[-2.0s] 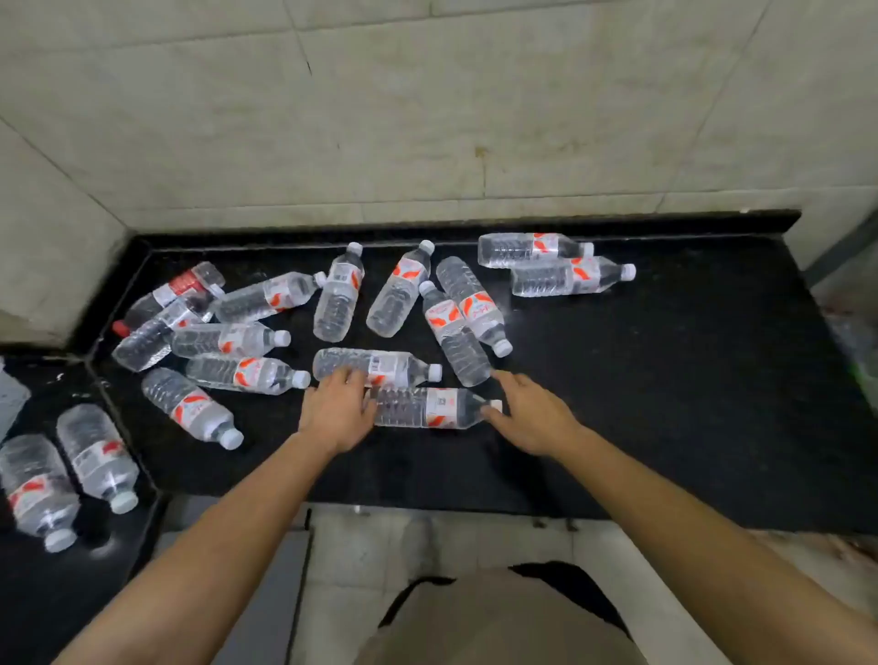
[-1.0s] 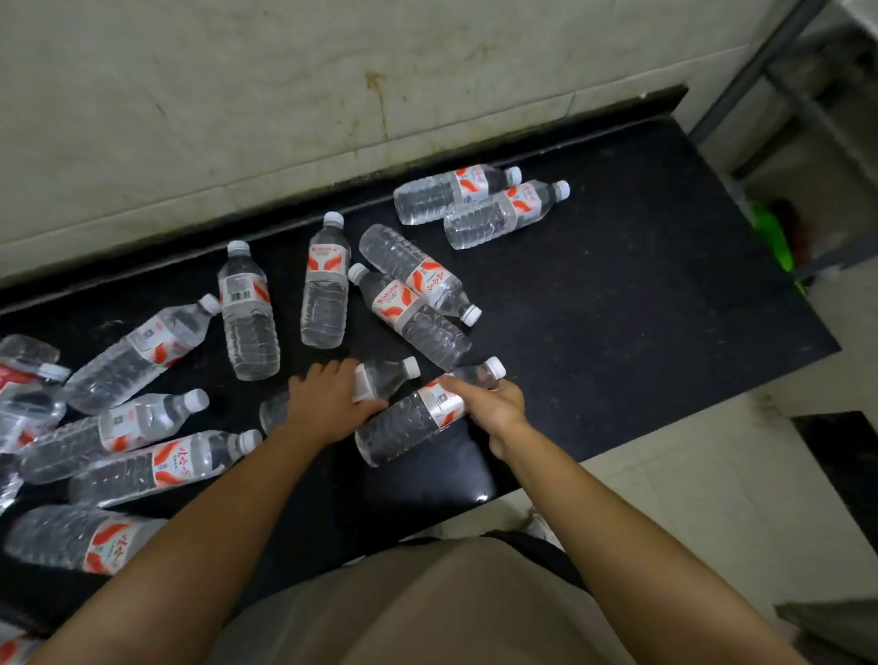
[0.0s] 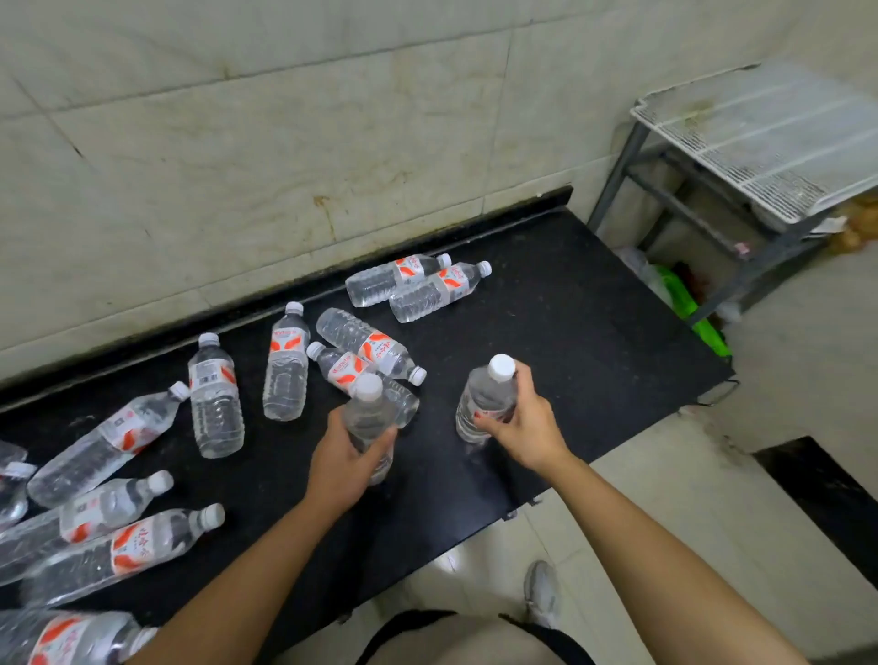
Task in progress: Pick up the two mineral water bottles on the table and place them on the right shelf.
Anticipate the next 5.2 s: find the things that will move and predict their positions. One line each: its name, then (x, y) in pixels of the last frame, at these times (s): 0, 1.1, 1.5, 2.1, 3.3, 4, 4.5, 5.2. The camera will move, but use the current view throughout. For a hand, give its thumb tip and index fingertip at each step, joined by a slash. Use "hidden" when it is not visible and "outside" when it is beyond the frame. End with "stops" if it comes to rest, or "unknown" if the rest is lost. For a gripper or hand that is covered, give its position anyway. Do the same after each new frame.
clear water bottle with red-white label: (370, 428) outside outside (797, 50) (727, 32) (734, 24) stops
clear water bottle with red-white label: (486, 400) outside outside outside (763, 17) stops
left hand: (393, 434)/(362, 410) outside outside (832, 13)/(793, 22) (739, 70)/(722, 59) (745, 52)/(709, 45) (730, 117)/(687, 106) (614, 254)/(560, 240)
right hand: (475, 420)/(500, 362) outside outside outside (751, 64)/(743, 50) (760, 56)/(761, 33) (757, 80)/(751, 46) (650, 204)/(628, 164)

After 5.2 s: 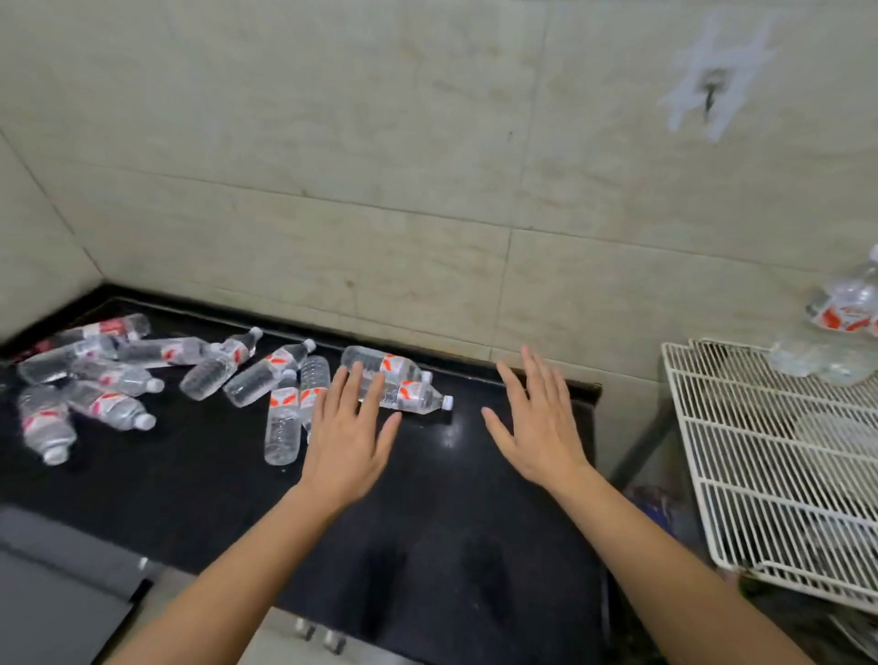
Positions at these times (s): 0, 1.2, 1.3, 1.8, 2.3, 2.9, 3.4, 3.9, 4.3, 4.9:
clear water bottle with red-white label: (386, 366) (386, 366) (386, 366) (387, 394) (386, 454) (398, 436) (500, 419) (798, 494) outside (829, 332)
clear water bottle with red-white label: (405, 396) (405, 396) (405, 396) (416, 411) (445, 487) (490, 486) (595, 509) outside outside outside
left hand: (393, 417)/(377, 382) (376, 359)/(382, 346) (383, 359)/(391, 347) (391, 393)/(383, 381) (393, 456)/(382, 437) (408, 427)/(399, 427) (511, 416)/(507, 405) (858, 527)/(809, 470) outside (868, 352)/(831, 307)
right hand: (490, 407)/(507, 365) (383, 378)/(411, 366) (377, 374)/(408, 362) (394, 394)/(418, 390) (418, 483)/(431, 459) (462, 488)/(478, 457) (571, 479)/(658, 462) outside outside outside

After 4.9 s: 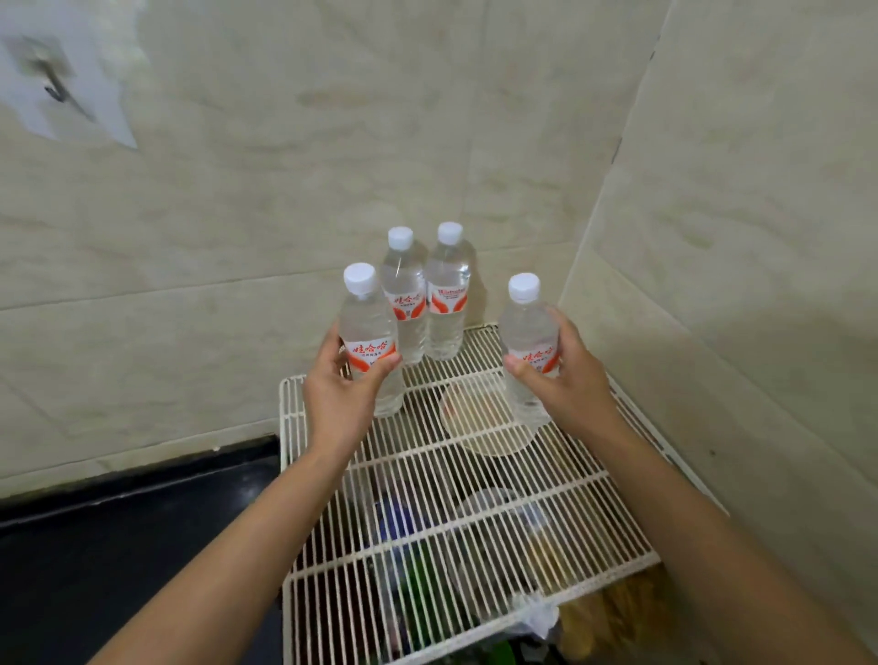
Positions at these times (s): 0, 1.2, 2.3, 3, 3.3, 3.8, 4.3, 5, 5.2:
clear water bottle with red-white label: (370, 341) (353, 308) (365, 303) (365, 303) (365, 303) (365, 303) (365, 303) hidden hidden
clear water bottle with red-white label: (530, 350) (493, 279) (494, 290) (494, 290) (494, 290) (494, 290) (494, 290) hidden hidden
left hand: (397, 356)/(359, 316) (384, 349)/(350, 321) (408, 299)/(358, 233) (404, 301)/(356, 233) (401, 303)/(357, 235) (361, 279)/(309, 224) (69, 574)/outside unknown
right hand: (504, 358)/(529, 313) (465, 312)/(515, 257) (433, 235)/(468, 236) (438, 234)/(475, 238) (435, 232)/(458, 233) (487, 234)/(490, 200) (282, 445)/(279, 366) unknown

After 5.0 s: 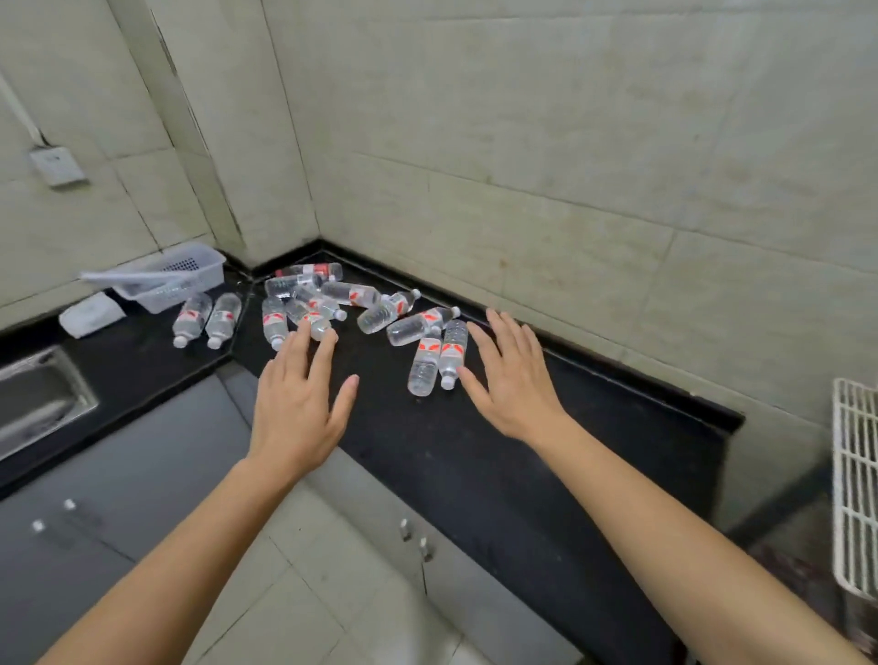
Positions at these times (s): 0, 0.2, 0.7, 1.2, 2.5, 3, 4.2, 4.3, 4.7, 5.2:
clear water bottle with red-white label: (425, 362) (425, 362) (425, 362) (427, 354) (411, 334) (395, 338) (840, 431) outside outside outside
clear water bottle with red-white label: (453, 352) (453, 352) (453, 352) (453, 351) (453, 343) (451, 350) outside outside outside outside
left hand: (351, 377)/(326, 337) (356, 369)/(337, 341) (402, 352)/(389, 337) (438, 358)/(421, 358) (414, 349)/(414, 326) (402, 353)/(400, 335) (848, 436)/(846, 382) outside outside outside
right hand: (463, 368)/(475, 325) (464, 361)/(477, 324) (465, 359)/(482, 343) (445, 369)/(458, 379) (445, 341)/(467, 332) (438, 353)/(469, 337) outside outside outside outside

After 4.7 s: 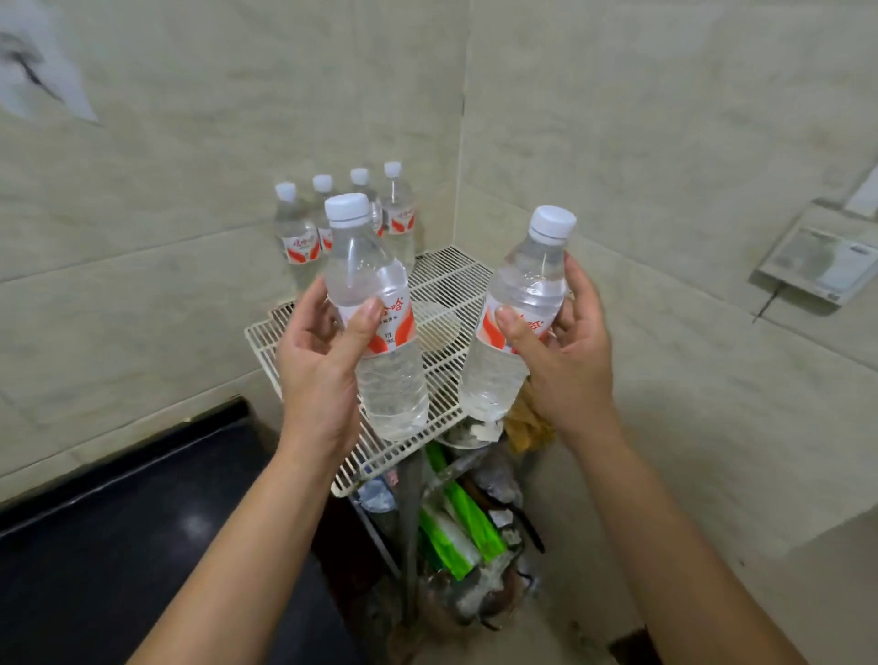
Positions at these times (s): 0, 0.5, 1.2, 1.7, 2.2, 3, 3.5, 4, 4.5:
clear water bottle with red-white label: (376, 318) (376, 266) (327, 256) (312, 265) (316, 259) (316, 259) hidden hidden hidden
clear water bottle with red-white label: (514, 315) (448, 236) (364, 242) (348, 251) (355, 241) (355, 241) hidden hidden hidden
left hand: (386, 302)/(351, 279) (386, 249)/(359, 230) (328, 250)/(302, 235) (335, 305)/(318, 295) (317, 292)/(284, 281) (153, 560)/(37, 609) unknown
right hand: (500, 317)/(551, 260) (432, 246)/(451, 209) (357, 260)/(362, 226) (365, 294)/(363, 277) (372, 279)/(376, 245) (251, 433)/(216, 379) outside unknown

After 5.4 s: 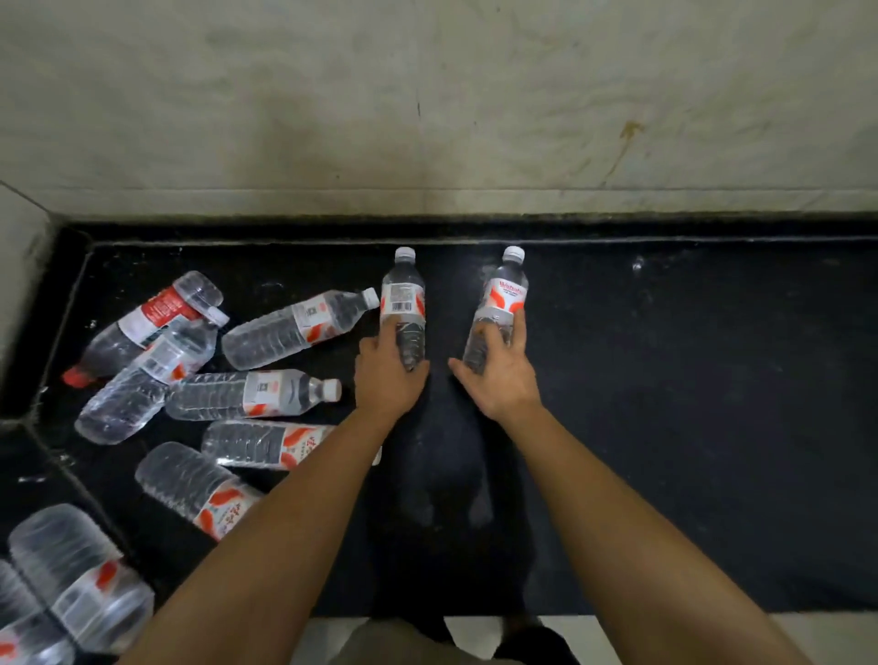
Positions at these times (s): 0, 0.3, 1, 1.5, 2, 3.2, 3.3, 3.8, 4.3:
clear water bottle with red-white label: (403, 310) (426, 391) (434, 429) (429, 424) (427, 429) outside outside outside outside
clear water bottle with red-white label: (495, 310) (508, 362) (554, 399) (553, 420) (579, 447) outside outside outside outside
left hand: (428, 366)/(395, 320) (454, 446)/(410, 400) (457, 478)/(437, 455) (468, 415)/(408, 394) (459, 421)/(410, 401) unknown
right hand: (453, 366)/(474, 329) (512, 436)/(517, 377) (543, 461)/(590, 421) (536, 411)/(565, 372) (563, 424)/(612, 398) unknown

